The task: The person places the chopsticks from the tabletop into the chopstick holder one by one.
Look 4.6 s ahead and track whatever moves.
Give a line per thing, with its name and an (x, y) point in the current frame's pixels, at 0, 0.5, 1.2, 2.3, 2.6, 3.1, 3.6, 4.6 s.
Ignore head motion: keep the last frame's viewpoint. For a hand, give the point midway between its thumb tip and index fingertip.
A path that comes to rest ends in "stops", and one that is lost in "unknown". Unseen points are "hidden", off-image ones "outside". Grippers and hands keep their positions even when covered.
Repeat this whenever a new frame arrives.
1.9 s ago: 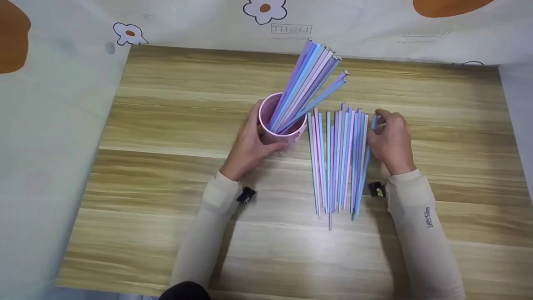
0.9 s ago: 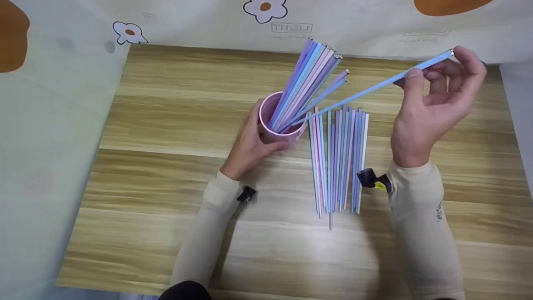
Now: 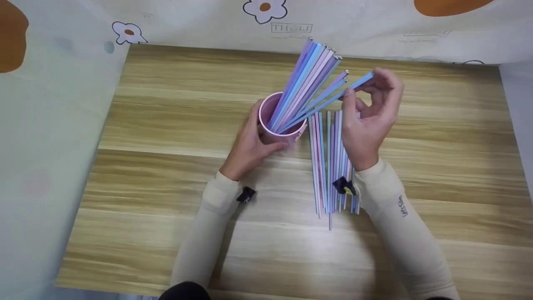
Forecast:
blue chopstick: (328, 102) (312, 108) stops
white chopstick: (363, 164) (363, 164) (363, 164) (363, 164) (364, 163) (365, 163) (365, 133) (368, 83)
right hand: (358, 81) (333, 90) (363, 101) (367, 126) (366, 125) (366, 125) (383, 92) (419, 60)

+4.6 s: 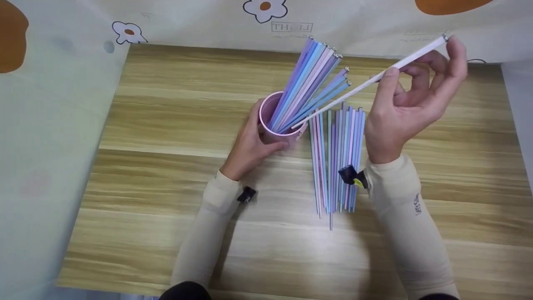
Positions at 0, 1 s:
white chopstick: (369, 83) (320, 108)
right hand: (420, 59) (341, 93)

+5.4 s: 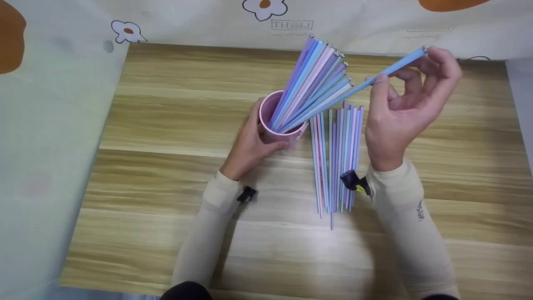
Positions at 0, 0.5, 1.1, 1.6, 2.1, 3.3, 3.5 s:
blue chopstick: (355, 90) (327, 104) (316, 108) stops
right hand: (403, 66) (357, 87) (352, 91) (372, 96) (367, 109) (359, 119) (360, 119)

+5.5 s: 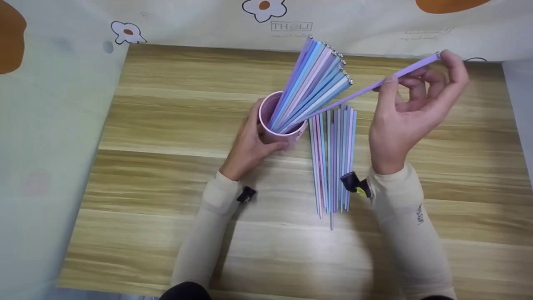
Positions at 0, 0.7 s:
purple chopstick: (366, 91) (327, 103)
right hand: (414, 67) (353, 84)

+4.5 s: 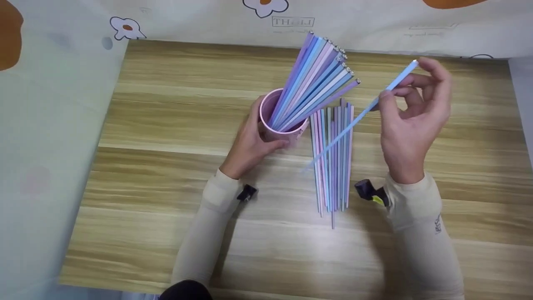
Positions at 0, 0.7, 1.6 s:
blue chopstick: (360, 117) (355, 92) (320, 105)
right hand: (398, 79) (403, 75) (344, 87)

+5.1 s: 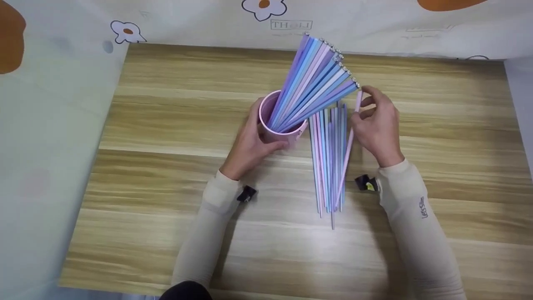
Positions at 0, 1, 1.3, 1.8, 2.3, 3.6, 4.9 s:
pink chopstick: (348, 150) (371, 96) (360, 95) (334, 104) (318, 109) stops
right hand: (356, 103) (426, 75) (410, 75) (370, 86) (341, 93) (348, 110) (348, 117)

